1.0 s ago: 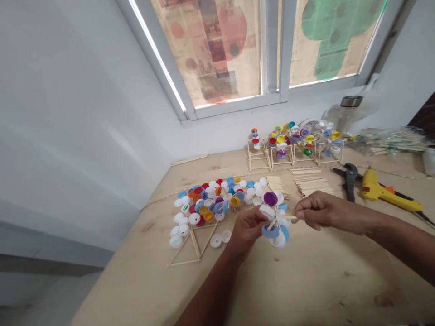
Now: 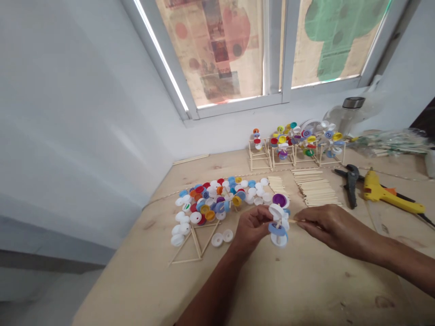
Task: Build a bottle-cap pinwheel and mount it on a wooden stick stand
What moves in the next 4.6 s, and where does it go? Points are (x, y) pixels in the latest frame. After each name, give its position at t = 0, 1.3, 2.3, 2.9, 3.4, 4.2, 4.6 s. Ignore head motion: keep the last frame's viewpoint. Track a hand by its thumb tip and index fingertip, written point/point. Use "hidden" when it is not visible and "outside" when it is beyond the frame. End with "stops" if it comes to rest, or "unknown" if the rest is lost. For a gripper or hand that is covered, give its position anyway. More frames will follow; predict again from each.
wooden axle stick: hidden (293, 224) (296, 224) (293, 222) (290, 220) (282, 220) (281, 221)
left hand: (279, 225)/(274, 222) (280, 229)/(279, 217) (284, 229)/(283, 219) (285, 232)/(282, 219) (283, 231)/(279, 217) (286, 231)/(282, 219) (286, 232)/(282, 220)

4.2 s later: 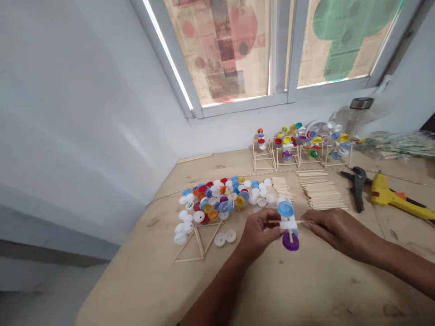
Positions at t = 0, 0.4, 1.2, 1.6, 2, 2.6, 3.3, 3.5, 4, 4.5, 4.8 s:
left hand: (291, 233)/(287, 221) (290, 234)/(287, 222) (294, 239)/(289, 223) (294, 239)/(289, 224) (283, 223)/(282, 217) (278, 217)/(277, 219) (276, 214)/(272, 219) (276, 214)/(272, 218) (285, 223)/(280, 222) (280, 218)/(277, 221) (277, 216)/(274, 218)
right hand: (301, 224)/(301, 234) (298, 224)/(308, 242) (297, 231)/(308, 245) (297, 231)/(311, 246) (299, 227)/(318, 243) (301, 223)/(308, 236) (300, 221)/(300, 227) (299, 221)/(301, 229) (300, 223)/(300, 231) (302, 222)/(303, 231) (305, 220)/(307, 229)

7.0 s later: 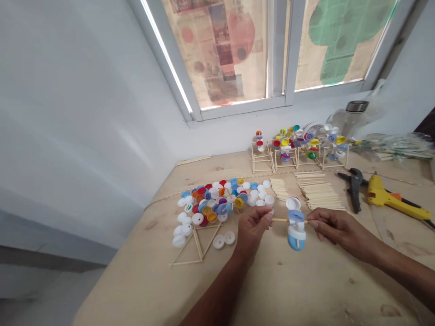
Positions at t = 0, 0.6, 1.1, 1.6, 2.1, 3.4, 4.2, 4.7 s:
bottle-cap pinwheel: (296, 224) (294, 225) (292, 220) (282, 209) (279, 210) stops
wooden axle stick: (291, 220) (297, 222) (290, 217) (283, 205) (279, 208) stops
left hand: (272, 215)/(272, 212) (277, 220)/(275, 222) (273, 216)/(272, 219) (265, 209)/(264, 211) (259, 206)/(259, 208) (266, 212)/(266, 207) (267, 212)/(267, 207) (263, 208)/(266, 207)
right hand: (307, 222)/(306, 230) (307, 225)/(304, 229) (305, 218)/(305, 222) (297, 198)/(297, 205) (296, 201)/(291, 205) (299, 205)/(293, 205) stops

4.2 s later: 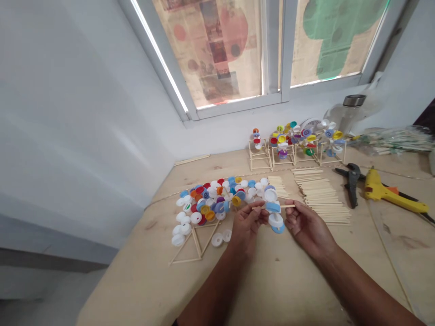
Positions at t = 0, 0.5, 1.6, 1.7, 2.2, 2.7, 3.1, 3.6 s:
bottle-cap pinwheel: (273, 210) (274, 210) (275, 211) (275, 212) (283, 204) (281, 203) stops
left hand: (263, 209)/(263, 204) (259, 205)/(262, 204) (257, 205)/(263, 206) (257, 205)/(263, 207) (252, 201)/(258, 206) (260, 208)/(268, 223) (252, 207)/(260, 222) (262, 223)/(266, 238)

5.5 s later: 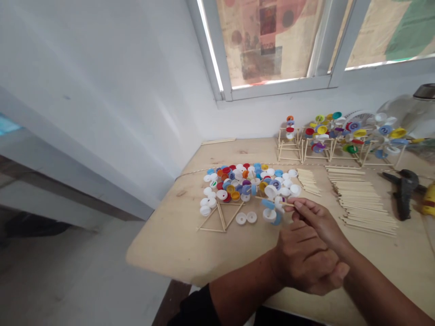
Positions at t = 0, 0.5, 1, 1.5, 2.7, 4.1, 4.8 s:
wooden axle stick: (279, 202) (272, 202) (282, 207) (324, 191) (313, 186) (295, 199) (293, 201)
double-triangle wooden stick frame: (222, 216) (222, 216) (222, 216) (222, 216) (222, 216) (223, 216) (210, 231)
left hand: (343, 268)/(331, 273) (341, 262)/(334, 267) (337, 256)/(331, 263) (324, 234)/(324, 229) (297, 207)/(300, 204) (221, 227)/(221, 229) (210, 237)/(208, 244)
right hand: (292, 204)/(289, 203) (287, 200)/(281, 199) (293, 200)/(290, 200) (341, 187)/(337, 186) (329, 191)/(319, 192) (303, 203)/(298, 201) (302, 205)/(296, 202)

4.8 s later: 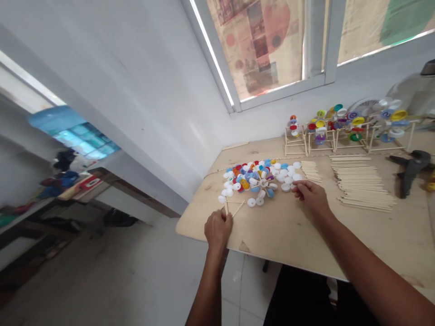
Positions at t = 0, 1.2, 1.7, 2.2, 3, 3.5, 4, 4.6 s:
wooden axle stick: (290, 184) (299, 176) (296, 180) (307, 193) hidden hidden hidden hidden
double-triangle wooden stick frame: (228, 211) (298, 216) (298, 217) (298, 217) (297, 216) (297, 216) (304, 216) (304, 216)
left hand: (227, 215)/(226, 221) (291, 221)/(294, 222) (277, 224)/(282, 213) (274, 216)/(281, 209) (274, 215)/(281, 210) (273, 215)/(280, 210) (280, 216)/(287, 210) (280, 209)/(285, 200)
right hand: (296, 186)/(293, 185) (307, 178)/(302, 177) (303, 183)/(298, 181) (314, 197)/(308, 195) (310, 211)/(297, 205) (314, 211)/(297, 203) (320, 210)/(304, 201) (318, 208)/(306, 200)

